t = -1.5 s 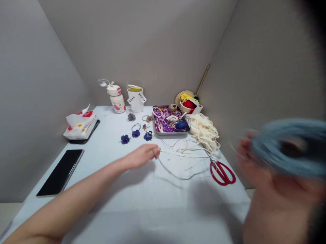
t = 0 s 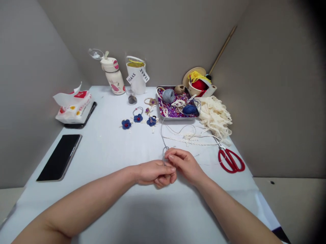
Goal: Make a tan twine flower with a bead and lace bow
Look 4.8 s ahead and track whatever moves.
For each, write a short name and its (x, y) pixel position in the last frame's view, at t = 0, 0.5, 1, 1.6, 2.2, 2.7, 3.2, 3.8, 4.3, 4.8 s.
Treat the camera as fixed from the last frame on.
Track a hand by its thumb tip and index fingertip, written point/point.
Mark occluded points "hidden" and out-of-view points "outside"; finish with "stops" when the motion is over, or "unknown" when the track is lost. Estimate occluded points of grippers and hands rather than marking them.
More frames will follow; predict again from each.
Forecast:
blue-gray yarn ball: (169, 96) (168, 95) (174, 84) (175, 194) (153, 213) (151, 214) (152, 216) (151, 216) (163, 178) (184, 149)
loose tan twine strand: (181, 130) (181, 130) (181, 130) (181, 130) (182, 109) (183, 95) (180, 113) (176, 106) (171, 99) (171, 99)
left hand: (177, 169)/(170, 182) (165, 216)/(161, 217) (171, 203)/(163, 211) (162, 172)/(183, 164) (166, 205)/(178, 208) (165, 211)/(174, 210) (166, 212)/(175, 211) (166, 212)/(175, 211) (168, 157)/(176, 167) (163, 146)/(170, 151)
right hand: (168, 157)/(166, 160) (175, 99)/(175, 99) (174, 89)/(176, 90) (185, 210)/(183, 202) (144, 121)/(148, 120) (183, 56)/(181, 64) (181, 119)/(190, 124) unknown

